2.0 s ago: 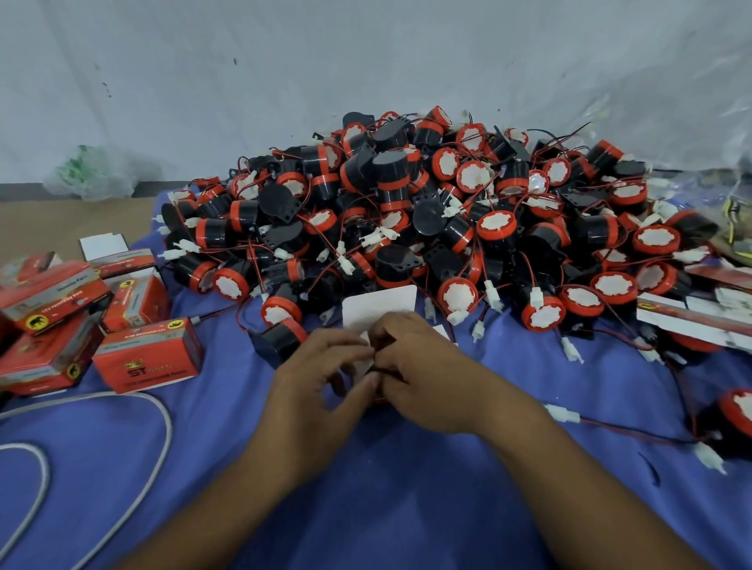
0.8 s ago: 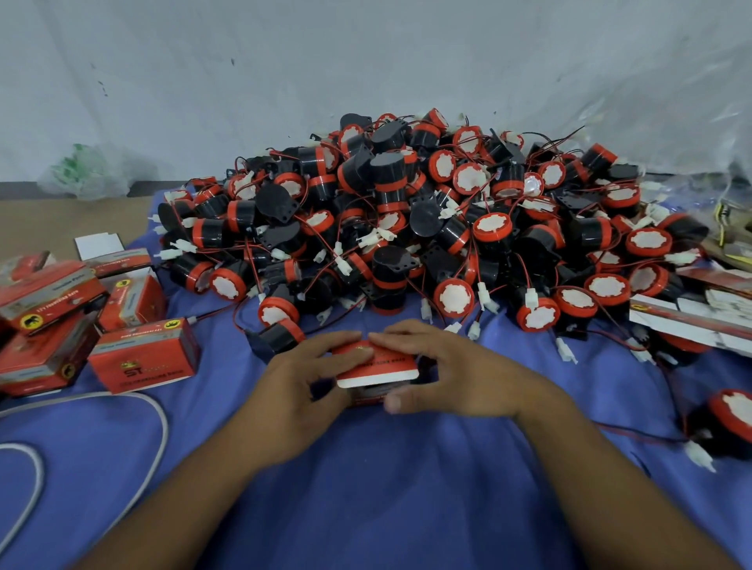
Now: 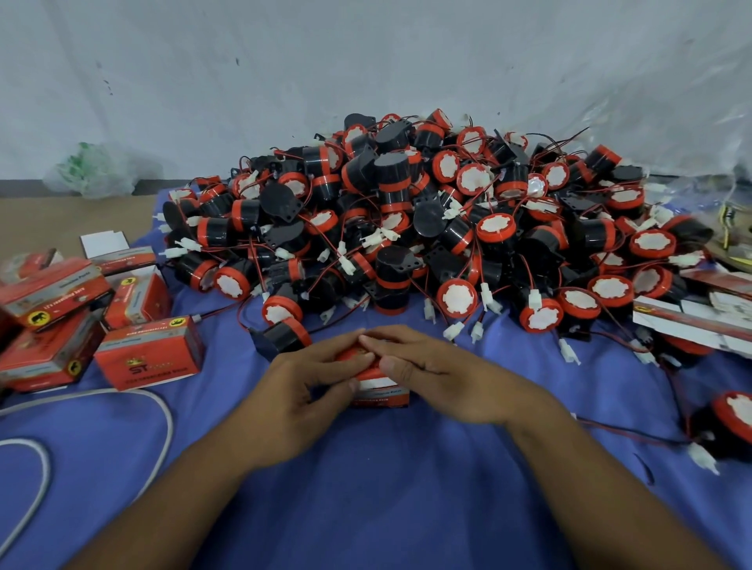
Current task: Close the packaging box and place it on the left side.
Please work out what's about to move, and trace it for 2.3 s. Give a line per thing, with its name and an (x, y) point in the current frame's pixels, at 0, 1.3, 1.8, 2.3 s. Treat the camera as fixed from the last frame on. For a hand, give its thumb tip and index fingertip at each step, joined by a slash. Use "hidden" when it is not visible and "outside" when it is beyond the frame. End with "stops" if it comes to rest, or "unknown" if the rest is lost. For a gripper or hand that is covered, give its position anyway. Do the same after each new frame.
red packaging box: (376, 378) (384, 370) (376, 365) (363, 369)
right hand: (381, 360)/(360, 336) (399, 362)/(390, 348) (397, 365)/(403, 368) (394, 362)/(392, 358)

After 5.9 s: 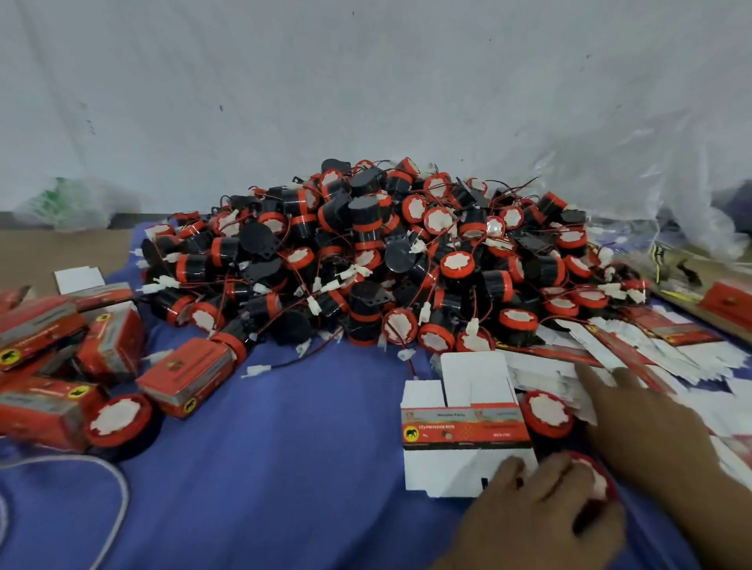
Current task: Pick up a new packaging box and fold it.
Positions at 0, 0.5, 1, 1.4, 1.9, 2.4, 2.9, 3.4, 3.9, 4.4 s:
red packaging box: (464, 425) (453, 435) (394, 372) (348, 339) (359, 364) (321, 354) (337, 356) (336, 353) (363, 375) (343, 380)
right hand: (569, 423)/(574, 356) (433, 424)/(452, 344) (404, 301)/(383, 321) (367, 335)/(362, 307) (368, 374)/(339, 342) (335, 381)/(319, 340) (375, 337)/(354, 328) (369, 328)/(342, 328) (367, 346)/(362, 341) (339, 384)/(346, 333)

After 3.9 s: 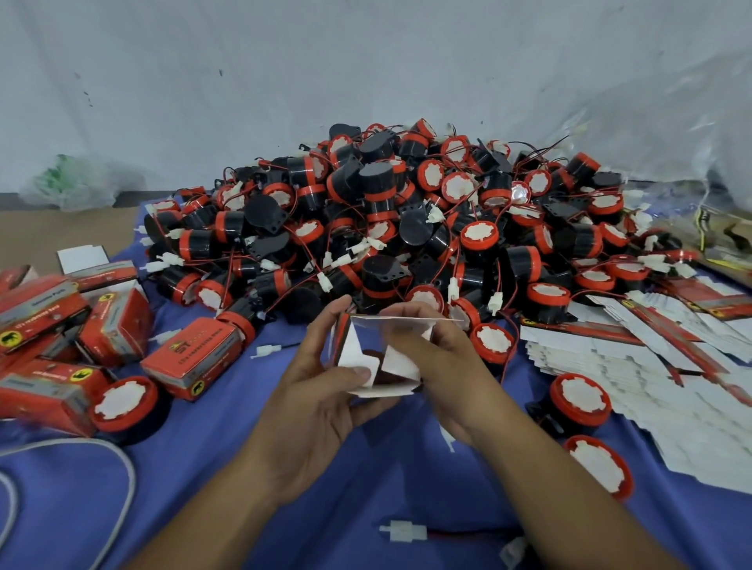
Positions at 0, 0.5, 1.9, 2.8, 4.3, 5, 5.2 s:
red packaging box: (378, 355) (356, 361) (382, 388) (352, 363) (362, 365) (386, 348) (391, 347)
left hand: (372, 377)/(364, 304) (344, 352)/(349, 303) (418, 456)/(394, 318) (378, 375)/(348, 298) (389, 403)/(360, 303) (352, 383)/(336, 364) (367, 382)/(349, 368)
right hand: (382, 324)/(376, 319) (352, 366)/(359, 311) (372, 369)/(378, 283) (353, 346)/(355, 280) (349, 375)/(352, 310) (387, 366)/(401, 346) (379, 376)/(407, 355)

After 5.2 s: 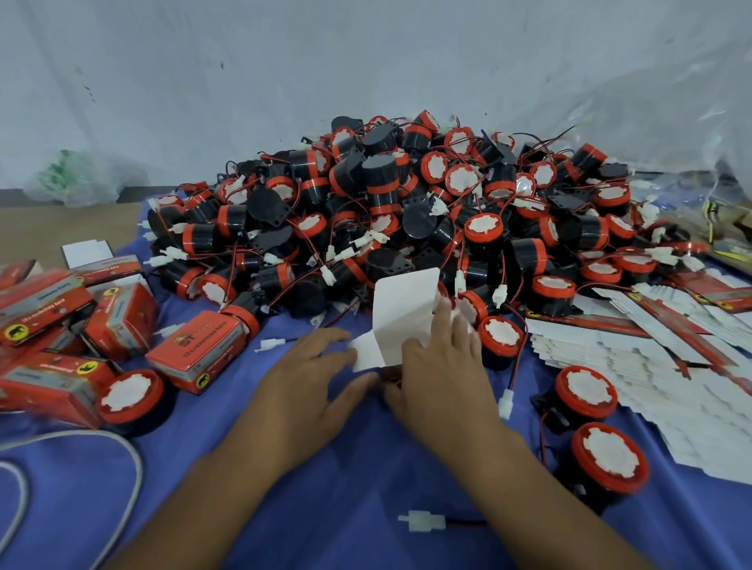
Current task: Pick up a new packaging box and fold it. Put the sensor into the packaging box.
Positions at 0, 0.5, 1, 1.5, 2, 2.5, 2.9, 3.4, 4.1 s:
red packaging box: (395, 341) (361, 344) (362, 343) (376, 357) (374, 353) (377, 346) (380, 343) (381, 366) (376, 369)
red and black wired sensor: (501, 338) (498, 339) (497, 339) (407, 296) (391, 354) (393, 351) (396, 351) (392, 365) (389, 371)
left hand: (372, 375)/(353, 361) (352, 374)/(330, 329) (348, 379)/(332, 325) (373, 398)/(355, 328) (364, 394)/(356, 336) (342, 393)/(356, 345) (341, 395)/(359, 359) (374, 399)/(369, 349) (379, 405)/(374, 364)
right hand: (383, 369)/(412, 349) (419, 334)/(454, 307) (485, 358)/(486, 318) (403, 316)/(419, 279) (381, 355)/(368, 342) (367, 433)/(326, 406) (337, 408)/(319, 404) (395, 342)/(397, 345) (373, 348)/(374, 346)

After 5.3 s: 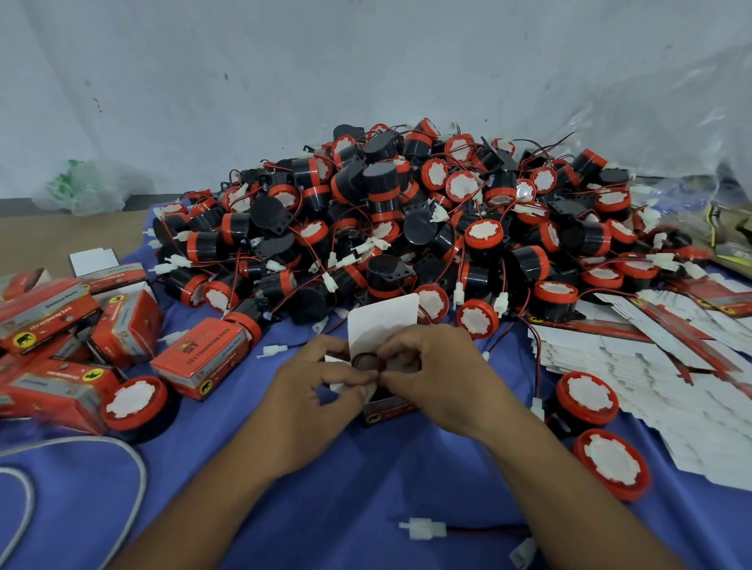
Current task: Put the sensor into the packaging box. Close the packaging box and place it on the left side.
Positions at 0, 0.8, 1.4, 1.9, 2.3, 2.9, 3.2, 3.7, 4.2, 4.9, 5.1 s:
red packaging box: (383, 370) (373, 357) (377, 349) (386, 371) (387, 377) (387, 383) (390, 380) (384, 386) (377, 378) (384, 366) (383, 368)
left hand: (362, 384)/(380, 374) (369, 385)/(352, 359) (379, 372)/(371, 363) (363, 370)/(364, 372) (365, 376)/(381, 330) (371, 388)/(383, 349) (384, 406)/(385, 347) (364, 366)/(383, 347) (366, 381)/(373, 350) (370, 386)/(385, 356) (374, 383)/(384, 365)
right hand: (381, 370)/(374, 356) (373, 368)/(363, 384) (376, 375)/(358, 372) (446, 326)/(434, 316) (394, 362)/(391, 314) (403, 383)/(380, 351) (401, 382)/(384, 341) (394, 366)/(379, 349) (385, 383)/(368, 343) (398, 363)/(405, 370) (398, 370)/(402, 373)

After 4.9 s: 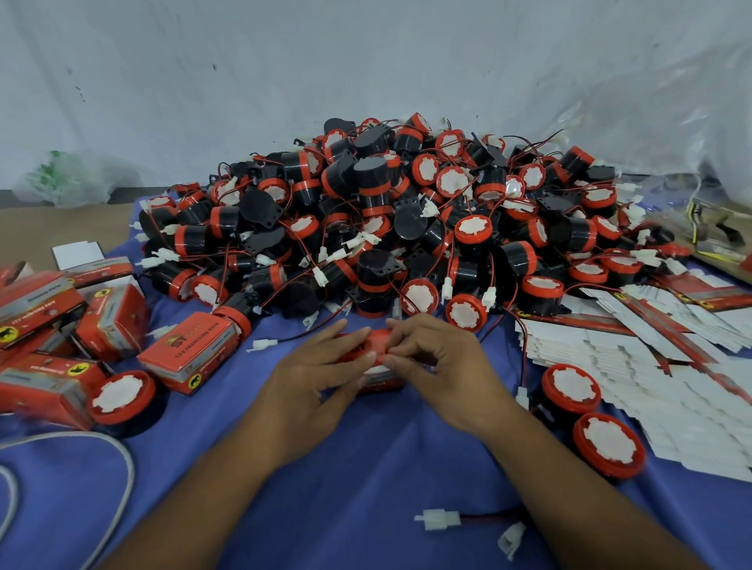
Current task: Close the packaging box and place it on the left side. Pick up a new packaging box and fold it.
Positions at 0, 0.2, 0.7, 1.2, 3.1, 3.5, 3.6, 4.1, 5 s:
red packaging box: (189, 351) (189, 351) (189, 351) (219, 332) outside stops
red packaging box: (374, 358) (373, 361) (371, 357) (351, 353) outside stops
flat red and white packaging box: hidden hidden hidden hidden hidden hidden (462, 232) (330, 353) (349, 350)
left hand: (360, 378)/(375, 349) (364, 375)/(374, 358) (363, 386)/(378, 348) (244, 347)/(204, 304) (281, 342)/(282, 321) (299, 344)/(303, 318) (306, 344)/(303, 294) (345, 340)/(261, 291) (372, 361)/(311, 270)
right hand: (387, 356)/(394, 363) (388, 362)/(391, 366) (380, 378)/(378, 366) (364, 377)/(382, 351) unknown

